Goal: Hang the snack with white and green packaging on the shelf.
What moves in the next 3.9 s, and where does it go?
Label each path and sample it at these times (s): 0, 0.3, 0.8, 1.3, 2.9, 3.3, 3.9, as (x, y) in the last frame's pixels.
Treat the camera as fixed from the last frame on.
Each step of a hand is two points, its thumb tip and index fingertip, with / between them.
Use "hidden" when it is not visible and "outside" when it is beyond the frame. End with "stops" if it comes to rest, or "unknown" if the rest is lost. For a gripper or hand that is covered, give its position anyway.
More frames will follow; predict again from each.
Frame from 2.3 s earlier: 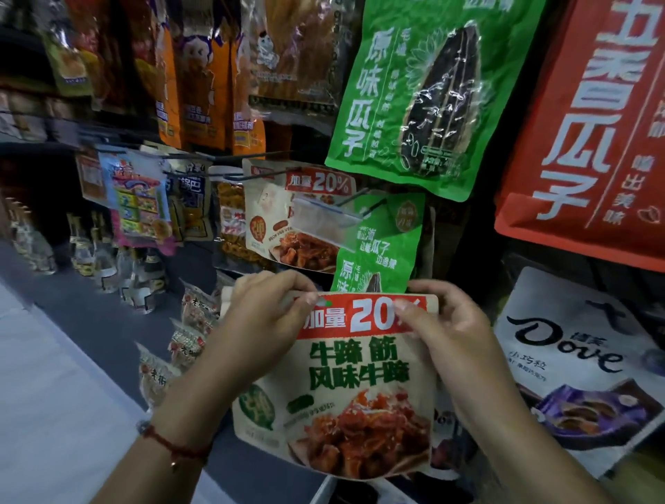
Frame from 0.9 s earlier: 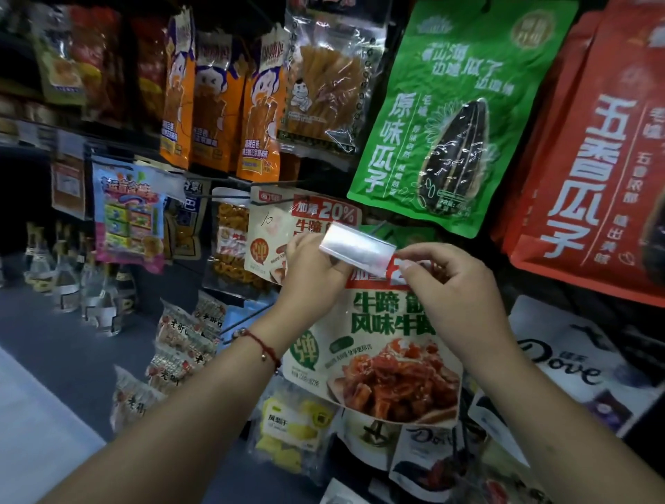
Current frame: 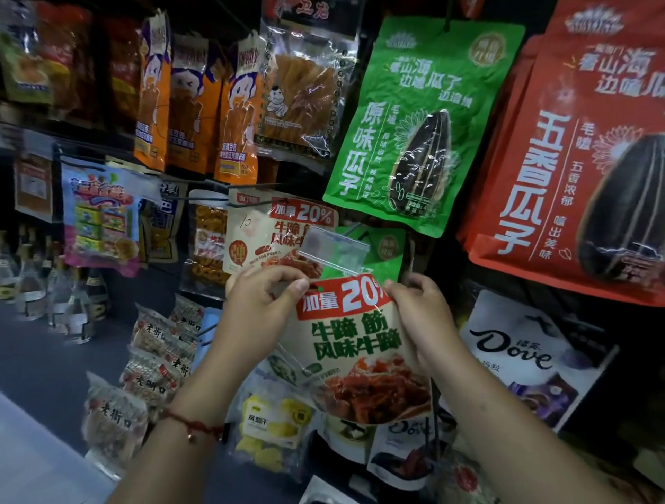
white and green beef tendon snack pouch: (348, 348) (343, 345) (296, 379) (290, 372) hidden hidden (254, 250)
green sunflower seed bag: (374, 258) (377, 264) (349, 271) (341, 300) hidden hidden outside
left hand: (307, 275)/(308, 283) (302, 274)/(306, 278) (295, 273)/(297, 276) (272, 290)/(274, 297) unknown
right hand: (385, 275)/(400, 274) (367, 274)/(379, 279) (377, 265)/(373, 267) (383, 272)/(376, 267) unknown

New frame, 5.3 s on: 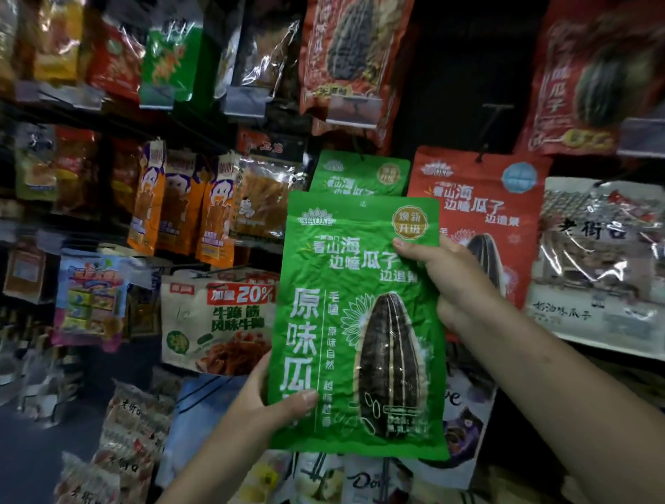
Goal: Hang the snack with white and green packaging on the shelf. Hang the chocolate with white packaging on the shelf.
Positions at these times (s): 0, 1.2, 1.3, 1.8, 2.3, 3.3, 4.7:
green sunflower seed bag: (359, 324) (482, 251) (479, 252) (499, 255) (476, 255) (474, 245) (474, 245)
white and purple Dove chocolate pouch: (465, 421) (465, 421) (465, 421) (465, 421) (465, 421) (465, 421) (444, 457)
left hand: (315, 405)/(288, 342) (462, 271)/(415, 270) (457, 275)/(420, 273) (493, 297)/(436, 282) (447, 291)/(401, 251) (416, 416)/(388, 347) (436, 405)/(397, 363)
right hand: (390, 245)/(402, 243) (501, 186)/(509, 194) (498, 190)/(506, 198) (513, 191)/(527, 208) (503, 217)/(500, 237) (499, 400)/(526, 336) (460, 429)/(446, 425)

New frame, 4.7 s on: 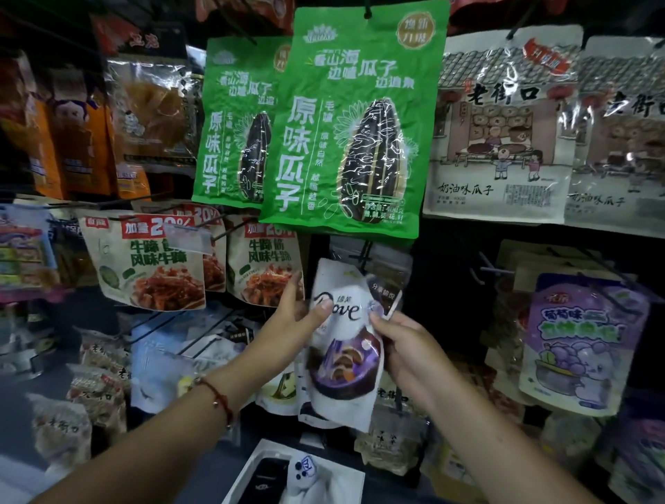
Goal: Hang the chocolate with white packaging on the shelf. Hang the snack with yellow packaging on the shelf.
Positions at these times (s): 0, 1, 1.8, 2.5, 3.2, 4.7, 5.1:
white and purple Dove chocolate pouch: (348, 343) (180, 502) (243, 469) (252, 417) (271, 391) stops
clear and yellow dried pineapple pouch: (197, 387) (197, 387) (197, 387) (197, 387) (197, 387) (189, 395) (182, 408)
left hand: (334, 298)/(308, 267) (177, 448)/(187, 448) (244, 423)/(246, 424) (255, 382)/(256, 379) (263, 358)/(255, 364) (155, 453)/(144, 405) (154, 453)/(145, 405)
right hand: (365, 318)/(356, 317) (213, 443)/(207, 451) (260, 432)/(261, 429) (267, 386)/(269, 382) (279, 360)/(300, 363) (215, 384)/(228, 377) (210, 392)/(214, 389)

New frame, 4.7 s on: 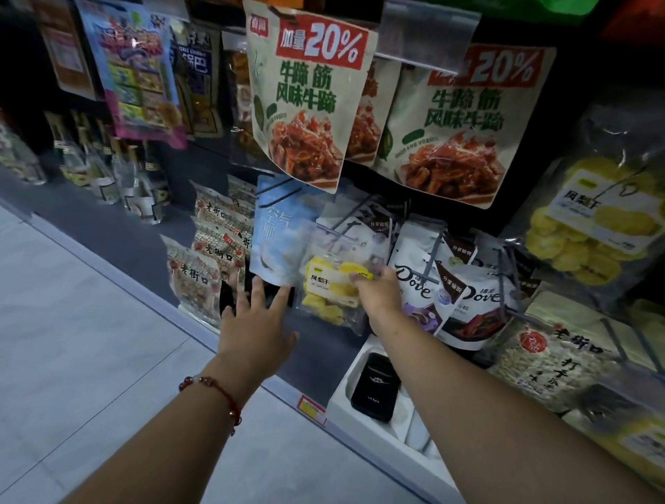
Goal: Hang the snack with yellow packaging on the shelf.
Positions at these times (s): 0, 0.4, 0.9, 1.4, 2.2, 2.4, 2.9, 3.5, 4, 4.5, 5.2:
clear and yellow dried pineapple pouch: (335, 279) (334, 292) (331, 336) (473, 397) outside outside outside outside outside outside (631, 481)
left hand: (298, 328)/(285, 277) (297, 328)/(286, 277) (319, 364)/(298, 267) (429, 411)/(404, 289) outside/(635, 477) outside outside (644, 330)/(598, 325) (618, 452)/(600, 460) (620, 443)/(605, 451) (615, 411)/(622, 395)
right hand: (352, 272)/(366, 269) (352, 281)/(355, 278) (359, 304)/(361, 308) (501, 367)/(502, 367) outside outside outside outside (660, 491)/(615, 470) outside/(664, 454) outside

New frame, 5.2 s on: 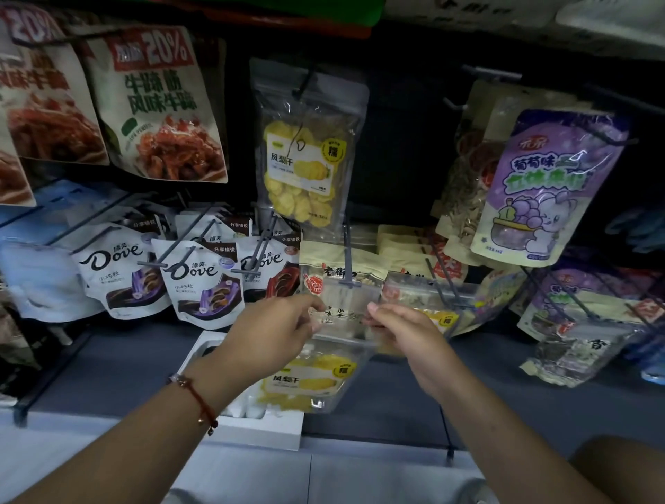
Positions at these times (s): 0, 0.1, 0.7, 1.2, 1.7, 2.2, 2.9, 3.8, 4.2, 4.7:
clear and yellow dried pineapple pouch: (310, 369) (312, 372) (337, 337) (315, 370) (318, 361) (278, 376) (329, 360) (351, 338) stops
beige melon seed pouch: (341, 286) (341, 286) (341, 286) (333, 265) (349, 320) (358, 357) (378, 322) (424, 313) (430, 318) (457, 341)
left hand: (321, 320)/(328, 306) (324, 324)/(332, 307) (324, 313)/(339, 285) (319, 310)/(336, 280) (323, 313)/(339, 280) (271, 316)/(279, 312) (320, 304)/(321, 312) (345, 289)/(351, 285) (351, 287)/(355, 277) (334, 281)/(338, 279)
right hand: (369, 302)/(362, 312) (370, 301)/(362, 316) (381, 280)/(374, 303) (349, 261)/(354, 258) (384, 299)/(358, 278) (371, 314)/(393, 329) (390, 289)/(383, 288) (448, 266)/(447, 269) (460, 272)/(458, 276) (486, 306)/(482, 306)

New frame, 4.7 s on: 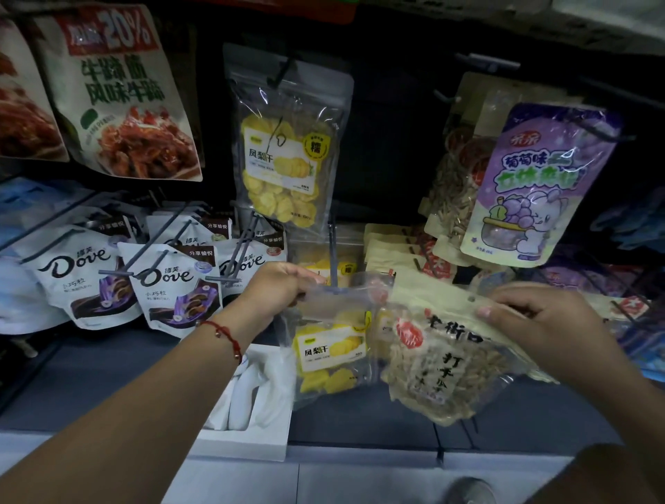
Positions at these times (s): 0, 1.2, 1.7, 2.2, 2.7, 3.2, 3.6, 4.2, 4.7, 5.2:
clear and yellow dried pineapple pouch: (332, 343) (324, 317) stops
beige melon seed pouch: (449, 351) (433, 426) (431, 426) (432, 411) (466, 424) (462, 401) (444, 390) (447, 396) (436, 413) (423, 397)
clear and orange-yellow dried fruit pouch: (406, 320) (406, 320) (406, 320) (406, 320) (406, 320) (406, 320) (407, 310) (418, 316) (466, 404) (474, 407)
left hand: (318, 286)/(323, 283) (429, 389)/(411, 338) (430, 365)/(417, 376) (430, 343)/(422, 355) (466, 351)/(465, 364) (461, 340)/(460, 353) (452, 332)/(447, 329) (449, 330)/(448, 330) (435, 341)/(435, 350) (418, 326)/(419, 336)
right hand: (478, 311)/(474, 312) (451, 360)/(446, 369) (429, 362)/(430, 373) (451, 340)/(438, 339) (495, 349)/(469, 350) (481, 326)/(483, 316) (434, 298)/(439, 290) (446, 322)/(442, 319) (460, 354)/(450, 352) (487, 359)/(482, 357)

